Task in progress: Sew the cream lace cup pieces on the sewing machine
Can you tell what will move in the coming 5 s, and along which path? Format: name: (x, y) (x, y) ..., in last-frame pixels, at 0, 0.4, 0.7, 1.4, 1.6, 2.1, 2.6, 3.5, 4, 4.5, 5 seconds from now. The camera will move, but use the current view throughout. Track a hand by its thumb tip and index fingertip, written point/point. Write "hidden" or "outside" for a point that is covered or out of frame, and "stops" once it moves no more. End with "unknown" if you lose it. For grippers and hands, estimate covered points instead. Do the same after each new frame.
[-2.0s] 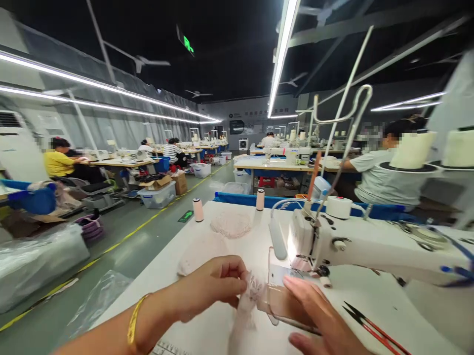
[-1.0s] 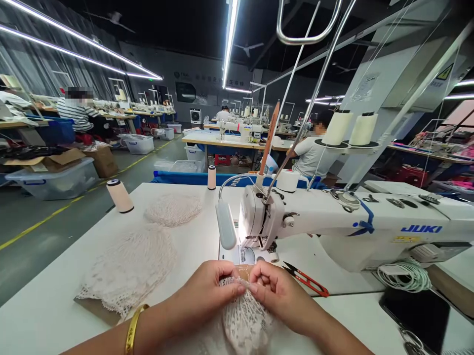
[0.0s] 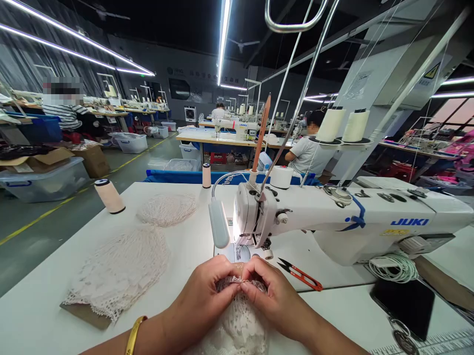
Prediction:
cream lace cup piece: (241, 322) (241, 318) (240, 315) (241, 308) (240, 306) (239, 300) (239, 299) (239, 266) (237, 260) (237, 262) (241, 269)
left hand: (244, 282)/(246, 289) (245, 275)/(233, 288) (242, 273)/(229, 286) (235, 267)/(234, 283) (232, 269)/(238, 279) (231, 269)/(235, 276) (231, 270)/(234, 274) (227, 267)/(230, 274) (231, 271)/(227, 272) (240, 276)/(229, 277) (237, 284)/(237, 299)
right hand: (241, 283)/(245, 285) (244, 273)/(246, 281) (244, 271)/(244, 275) (248, 265)/(243, 270) (250, 268)/(240, 276) (256, 265)/(240, 264) (255, 265)/(242, 264) (252, 265)/(247, 271) (251, 255)/(249, 263) (251, 257)/(248, 266) (243, 286)/(250, 297)

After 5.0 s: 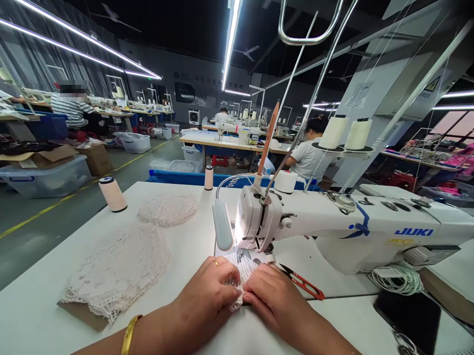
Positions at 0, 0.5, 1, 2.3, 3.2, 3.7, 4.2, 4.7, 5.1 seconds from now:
cream lace cup piece: (241, 273) (241, 267) (244, 255) (242, 266) (239, 257) (233, 300) (240, 297) (238, 286) (241, 274)
left hand: (237, 289)/(237, 304) (235, 280)/(238, 295) (243, 266)/(232, 285) (228, 281)/(238, 288) (228, 263)/(227, 277) (230, 270)/(226, 281) (231, 288)/(233, 295) (230, 275)/(233, 282) (232, 299)/(229, 316)
right hand: (244, 290)/(250, 302) (249, 277)/(251, 290) (250, 269)/(241, 272) (258, 284)/(243, 287) (255, 273)/(240, 271) (248, 285)/(233, 285) (257, 290)/(242, 294) (258, 282)/(240, 282) (257, 292)/(243, 300)

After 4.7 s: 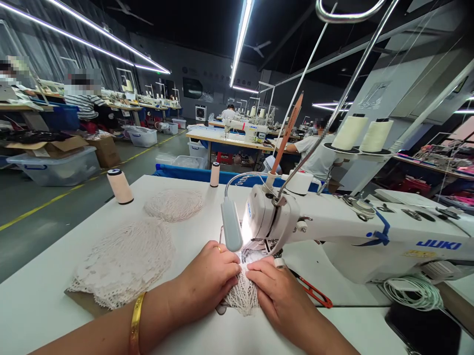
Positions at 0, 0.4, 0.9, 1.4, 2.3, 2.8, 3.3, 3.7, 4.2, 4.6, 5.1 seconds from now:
cream lace cup piece: (243, 287) (246, 274) (245, 269) (247, 257) (223, 279) (215, 302) (224, 300) (230, 301) stops
left hand: (234, 274)/(238, 282) (236, 300)/(233, 318) (235, 294)/(237, 302) (236, 271)/(236, 283) unknown
right hand: (263, 284)/(245, 283) (262, 294)/(248, 302) (262, 290)/(248, 293) (266, 281)/(247, 275) (253, 282)/(236, 279) (243, 301)/(234, 315) (249, 283)/(249, 288) (248, 277)/(247, 278) (250, 276)/(248, 277) (250, 276)/(250, 282) (250, 275)/(250, 286)

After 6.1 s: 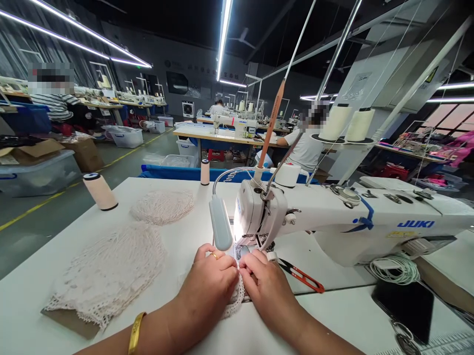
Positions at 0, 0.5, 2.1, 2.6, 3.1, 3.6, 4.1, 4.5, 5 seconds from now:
cream lace cup piece: (235, 294) (235, 285) (233, 258) (231, 276) (233, 267) (233, 261) (231, 255) (232, 256) (235, 292)
right hand: (248, 267)/(245, 278) (253, 269)/(240, 275) (243, 261)/(244, 273) (246, 273)/(246, 288) (252, 277)/(241, 282) (255, 278)/(240, 280) (253, 271)/(241, 274) (252, 271)/(241, 272) (261, 260)/(260, 268)

